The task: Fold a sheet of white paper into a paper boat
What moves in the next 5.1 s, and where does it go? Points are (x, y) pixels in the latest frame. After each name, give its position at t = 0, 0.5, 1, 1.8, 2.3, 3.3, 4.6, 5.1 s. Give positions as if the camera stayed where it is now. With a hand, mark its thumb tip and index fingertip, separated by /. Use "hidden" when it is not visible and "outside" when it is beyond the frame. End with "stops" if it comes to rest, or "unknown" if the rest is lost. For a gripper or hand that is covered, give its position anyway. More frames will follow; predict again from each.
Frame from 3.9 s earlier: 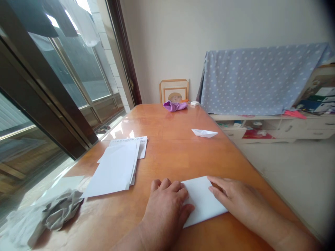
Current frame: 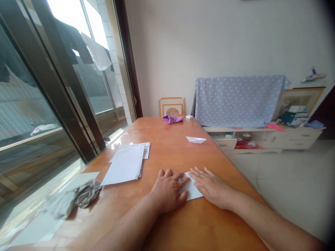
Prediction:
left hand: (187, 194)/(191, 180) (187, 192)/(192, 180) (200, 191)/(193, 179) (191, 200)/(191, 179) (186, 202)/(187, 176) (183, 189)/(183, 179) unknown
right hand: (196, 184)/(189, 173) (196, 188)/(190, 173) (197, 188)/(189, 175) (196, 187)/(190, 173) (196, 188)/(190, 173) (195, 188)/(190, 174) (203, 189)/(199, 173) unknown

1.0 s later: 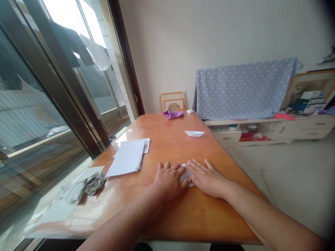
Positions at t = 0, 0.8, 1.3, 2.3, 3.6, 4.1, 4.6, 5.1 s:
left hand: (192, 180)/(187, 169) (184, 188)/(186, 170) (179, 190)/(182, 167) (176, 179)/(178, 170) unknown
right hand: (191, 178)/(185, 167) (190, 177)/(186, 165) (190, 177)/(185, 164) (189, 177)/(186, 165) (196, 178)/(194, 164) unknown

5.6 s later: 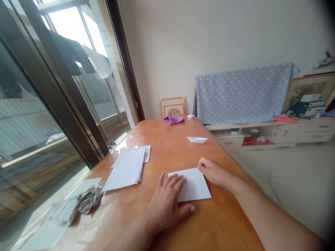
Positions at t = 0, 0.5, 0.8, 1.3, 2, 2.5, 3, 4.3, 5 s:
folded white paper sheet: (189, 185) (187, 173) (189, 184) (195, 203) (188, 197) (186, 196) (189, 196) (184, 180) (180, 174)
left hand: (192, 208)/(187, 179) (175, 179)/(178, 181) (177, 176)/(177, 177) (185, 185)/(185, 185) (181, 178)/(179, 183) (178, 177)/(177, 182) (178, 180)/(178, 184) (175, 172)/(173, 174) (173, 170)/(171, 169)
right hand: (200, 168)/(201, 170) (203, 153)/(200, 157) (207, 149)/(192, 161) (194, 180)/(192, 183) (198, 178)/(198, 182) (193, 173)/(194, 178) (193, 176)/(196, 181) (196, 159)/(192, 164) (194, 180)/(181, 170)

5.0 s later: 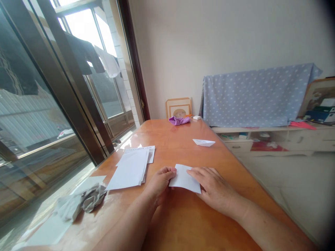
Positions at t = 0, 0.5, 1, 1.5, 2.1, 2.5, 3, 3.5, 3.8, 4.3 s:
folded white paper sheet: (186, 178) (190, 179) (192, 184) (191, 189) stops
left hand: (179, 173)/(176, 172) (174, 180)/(176, 171) (177, 190)/(183, 188) (179, 199)/(186, 201) (180, 193)/(178, 192) (178, 192)/(176, 190) (177, 191)/(178, 182) (186, 197)/(191, 198) (188, 204)/(191, 197) (191, 210)/(190, 196)
right hand: (201, 186)/(188, 174) (203, 187)/(189, 177) (206, 199)/(200, 195) (209, 207)/(204, 201) (199, 189)/(206, 194) (198, 185)/(203, 190) stops

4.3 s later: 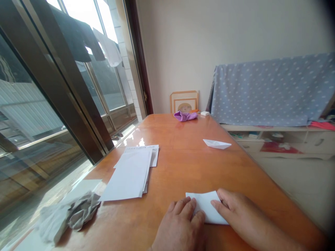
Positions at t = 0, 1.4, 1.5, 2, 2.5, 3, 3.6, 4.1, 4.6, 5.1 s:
left hand: (207, 238)/(204, 218) (206, 239)/(201, 219) (206, 238)/(202, 218) (208, 237)/(205, 214) (208, 235)/(211, 213) (208, 235)/(212, 215) (211, 238)/(213, 215) (211, 238)/(212, 218) (210, 237)/(212, 216) (209, 236)/(214, 216)
right hand: (214, 201)/(225, 210) (217, 199)/(226, 212) (219, 200)/(226, 211) (221, 201)/(227, 209) (223, 202)/(229, 206) (221, 201)/(226, 208) (213, 207)/(216, 196) (211, 215)/(212, 174) (212, 220)/(211, 176) (222, 222)/(219, 176)

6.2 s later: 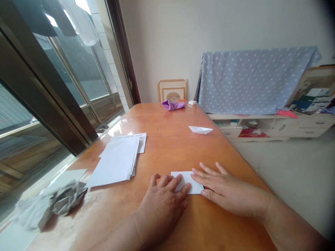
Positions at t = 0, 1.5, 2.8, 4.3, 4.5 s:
left hand: (187, 201)/(193, 187) (197, 193)/(186, 169) (174, 196)/(181, 167) (174, 196)/(182, 180) (175, 199)/(184, 183)

